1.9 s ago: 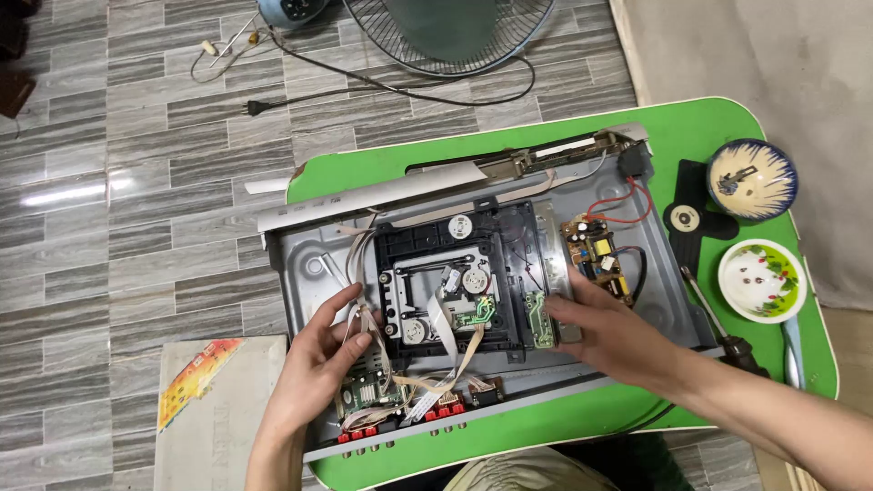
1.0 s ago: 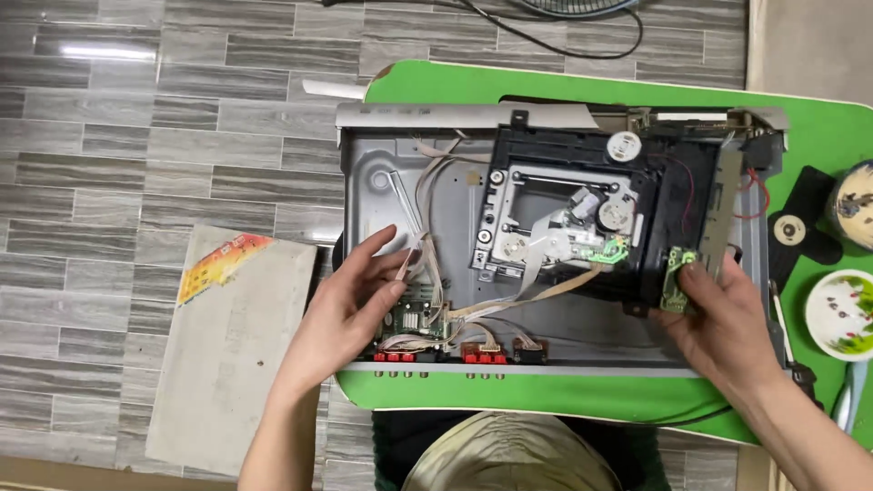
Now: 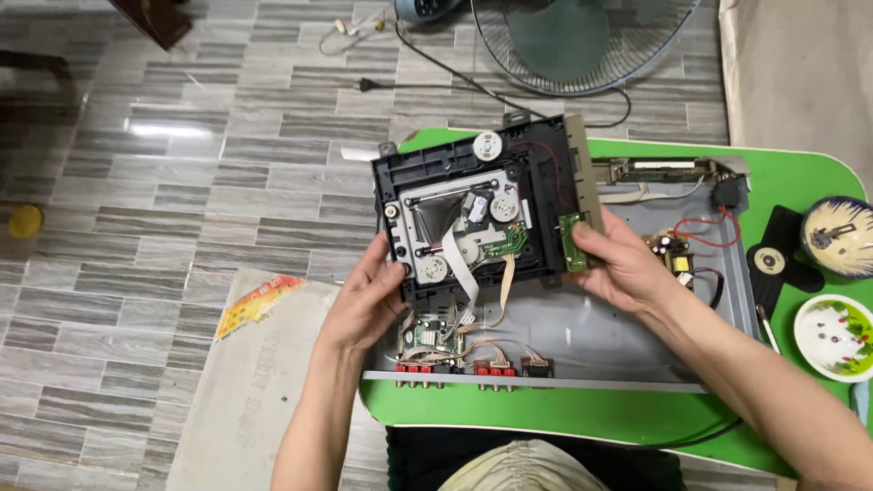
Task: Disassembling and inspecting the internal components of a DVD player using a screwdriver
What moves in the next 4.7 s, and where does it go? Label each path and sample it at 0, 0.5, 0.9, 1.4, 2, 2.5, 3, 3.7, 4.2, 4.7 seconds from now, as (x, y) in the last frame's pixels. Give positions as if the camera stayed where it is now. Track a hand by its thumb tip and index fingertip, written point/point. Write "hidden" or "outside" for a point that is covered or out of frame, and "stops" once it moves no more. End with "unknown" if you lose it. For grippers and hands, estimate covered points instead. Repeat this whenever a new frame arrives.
black disc drive mechanism: (486, 213) (489, 216) (492, 219) (506, 217) (549, 243) (565, 284) (580, 293) (573, 227) (559, 245) (562, 259)
left hand: (398, 265)/(406, 224) (411, 272)/(416, 230) (402, 272)/(405, 239) (432, 268)/(439, 227) (447, 292)/(444, 272) (465, 280)/(448, 217) (456, 284)/(447, 224) (478, 245)/(453, 267) (483, 247)/(488, 241) (495, 268)/(470, 247)
right hand: (578, 228)/(563, 207) (581, 237)/(561, 216) (624, 223)/(578, 201) (672, 210)/(584, 208) (720, 192)/(635, 195) (690, 297)/(656, 227) (696, 321)/(673, 237) (702, 236)/(731, 245) (640, 222)/(669, 258) (654, 242)/(674, 282)

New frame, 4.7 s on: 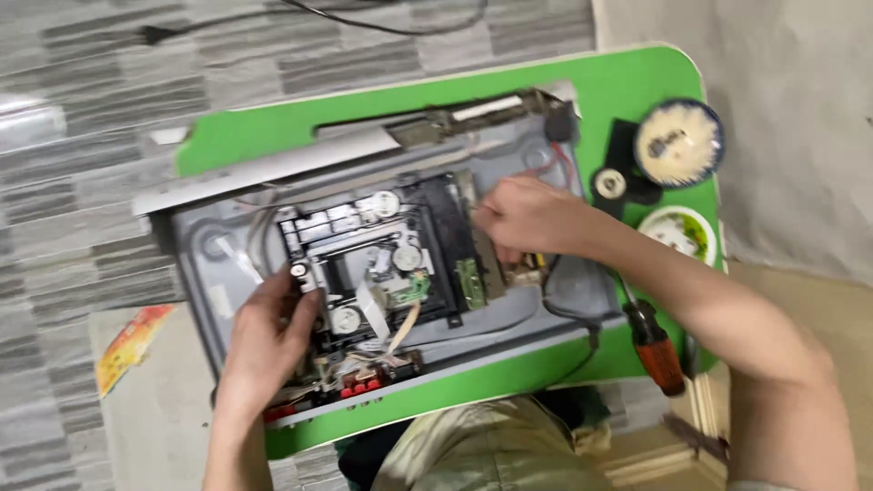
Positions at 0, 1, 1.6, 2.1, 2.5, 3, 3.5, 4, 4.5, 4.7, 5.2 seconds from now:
black disc drive mechanism: (389, 262) (391, 265) (393, 263) (399, 260) (401, 255) (391, 256) (395, 240) (369, 256) (371, 256) (372, 259) (384, 257)
left hand: (319, 293)/(295, 265) (318, 294)/(292, 267) (315, 294)/(295, 264) (247, 315)/(240, 270) (227, 362)/(225, 346) (286, 338)/(234, 297) (274, 344)/(263, 305) (303, 381)/(319, 346) (309, 380)/(309, 396) (310, 377)/(310, 393) (309, 368)/(308, 387)
right hand: (480, 216)/(505, 257) (466, 217)/(497, 231) (465, 226)/(509, 232) (500, 289)/(494, 242) (450, 342)/(452, 293) (427, 338)/(429, 312) (441, 308)/(449, 299) (441, 310)/(449, 299) (431, 317)/(440, 311) (429, 316)/(441, 311) (434, 314)/(442, 304)

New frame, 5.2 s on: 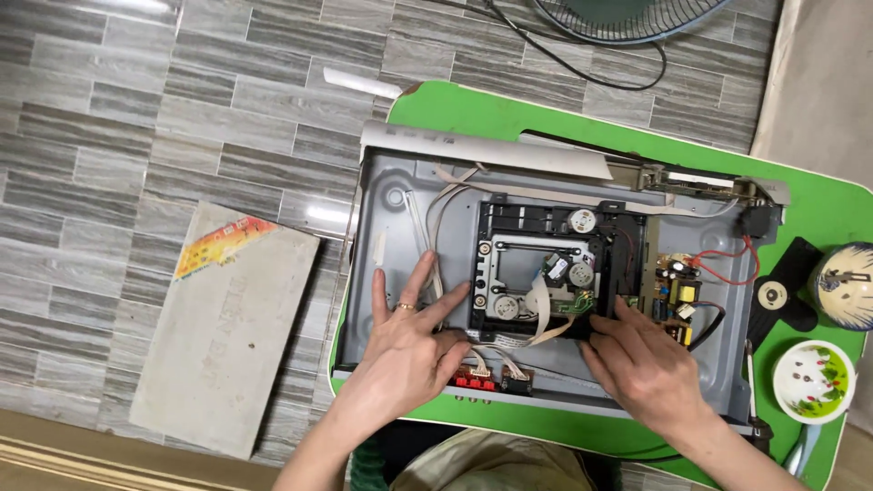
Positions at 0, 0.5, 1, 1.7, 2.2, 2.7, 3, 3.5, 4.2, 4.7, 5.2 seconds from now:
orange and black screwdriver: (757, 428) (757, 428) (757, 428) (757, 428) (767, 431) outside outside outside outside outside (856, 264)
left hand: (468, 344)/(450, 361) (480, 343)/(466, 350) (479, 344)/(469, 347) (585, 369)/(577, 356) (615, 378)/(608, 361) (639, 405)/(632, 383) (676, 442)/(670, 420) (684, 435)/(671, 420) (673, 431)/(666, 414) (676, 429)/(668, 413) (692, 433)/(682, 419)
right hand: (581, 343)/(594, 338) (581, 345)/(602, 356) (639, 374)/(650, 347) (863, 431)/(867, 430) (739, 458)/(771, 459) outside outside outside outside (862, 300)/outside (824, 278)/(853, 264)

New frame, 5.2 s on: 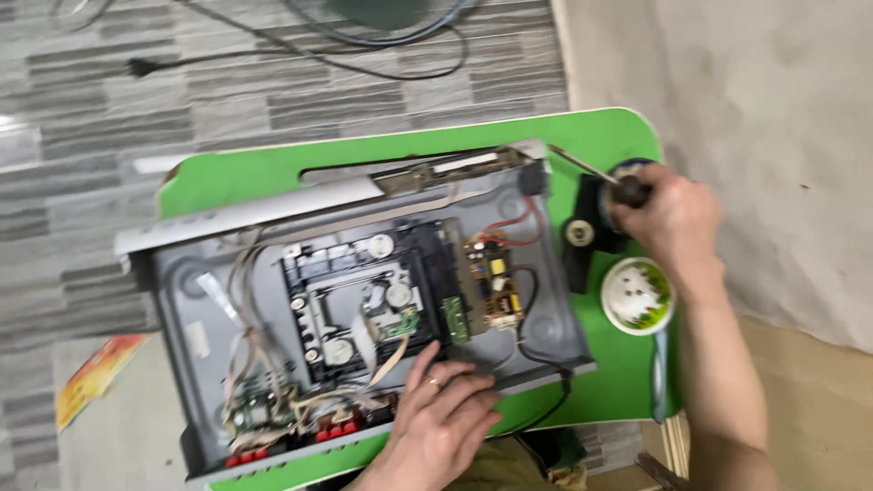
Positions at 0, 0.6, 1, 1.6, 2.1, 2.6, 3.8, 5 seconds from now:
orange and black screwdriver: (625, 190) (591, 364) (582, 370) (546, 391) (538, 372) (531, 380) (534, 373) (355, 256)
small metal screw: hidden hidden (527, 386) (420, 375) (419, 343) (420, 346) (432, 336) (260, 311)
left hand: (506, 414)/(500, 401) (525, 393)/(537, 372) (521, 387)/(528, 378) (407, 347)/(416, 336) (409, 346)/(418, 336) (414, 350)/(420, 341) (462, 374)/(467, 357) (211, 333)/(213, 314)
right hand: (616, 207)/(634, 185) (539, 386)/(553, 376) (531, 385)/(556, 378) (563, 420)/(560, 372) (549, 397)/(552, 355) (544, 389)/(545, 359) (551, 410)/(535, 352) (396, 256)/(380, 217)

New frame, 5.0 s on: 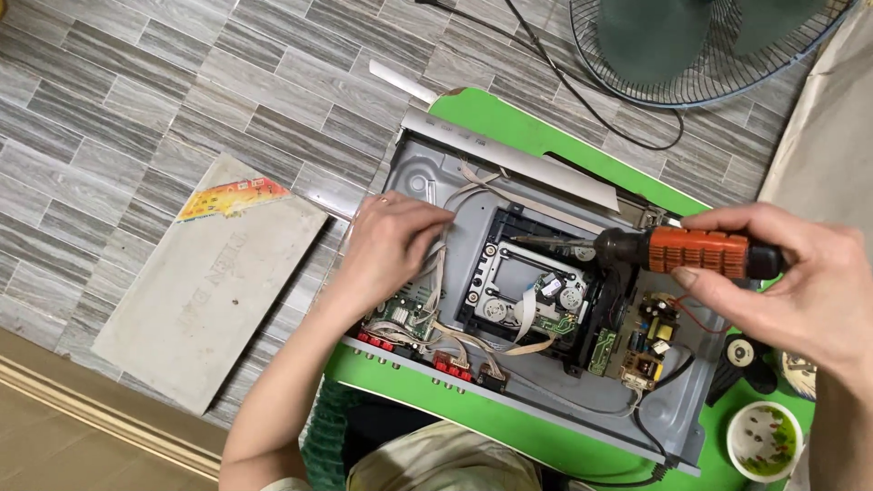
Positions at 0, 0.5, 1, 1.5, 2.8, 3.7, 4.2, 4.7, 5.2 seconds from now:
orange and black screwdriver: (625, 247) (591, 229) (572, 223) (555, 226) (537, 212) (537, 222) (533, 227) (528, 224) (536, 241)
small metal screw: (507, 239) (498, 238) (489, 237) (486, 236) hidden hidden hidden hidden hidden
left hand: (442, 229)/(455, 216) (474, 251)/(485, 222) (480, 261)/(490, 228) (478, 258)/(491, 228) (530, 247)/(536, 207) (484, 326)/(476, 286) stops
right hand: (682, 269)/(689, 231) (637, 235)/(635, 207) (614, 228)/(610, 206) (580, 230)/(584, 206) (526, 246)/(548, 186) (541, 246)/(543, 219) (536, 246)/(534, 219) (509, 248)/(568, 219) (525, 244)/(589, 246)

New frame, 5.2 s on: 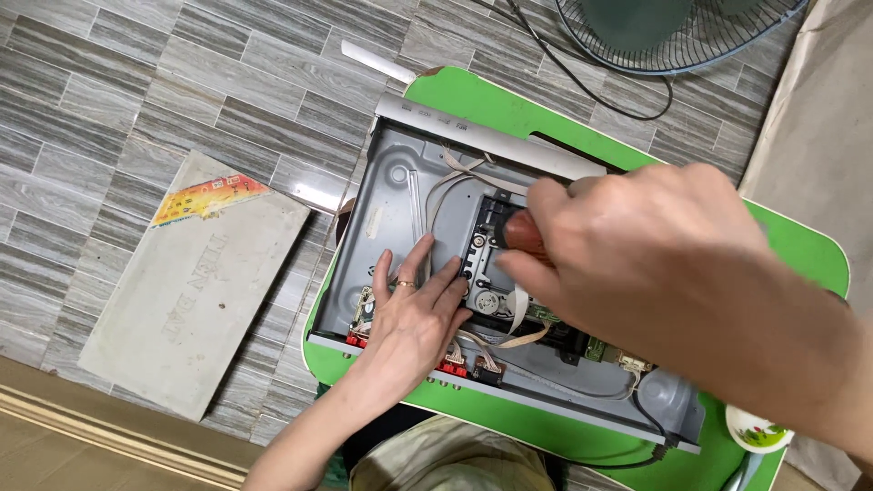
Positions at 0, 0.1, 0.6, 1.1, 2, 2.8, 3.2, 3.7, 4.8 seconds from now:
orange and black screwdriver: (522, 232) (523, 229) (520, 215) (522, 219) (525, 233) (522, 231) (526, 227) (526, 230) (544, 211)
left hand: (472, 315)/(464, 284) (473, 314)/(464, 286) (472, 315)/(466, 284) (472, 314)/(471, 281) (522, 249)/(523, 216) (512, 253)/(520, 187) (447, 267)/(443, 233) (463, 331)/(453, 304) (459, 335)/(452, 309)
right hand: (511, 236)/(579, 234) (511, 232)/(576, 230) (508, 243)/(546, 209) (517, 224)/(539, 213) (525, 276)/(548, 220) (529, 258)/(566, 225) (532, 243)/(563, 224) (526, 247)/(575, 220) (500, 201)/(611, 240)

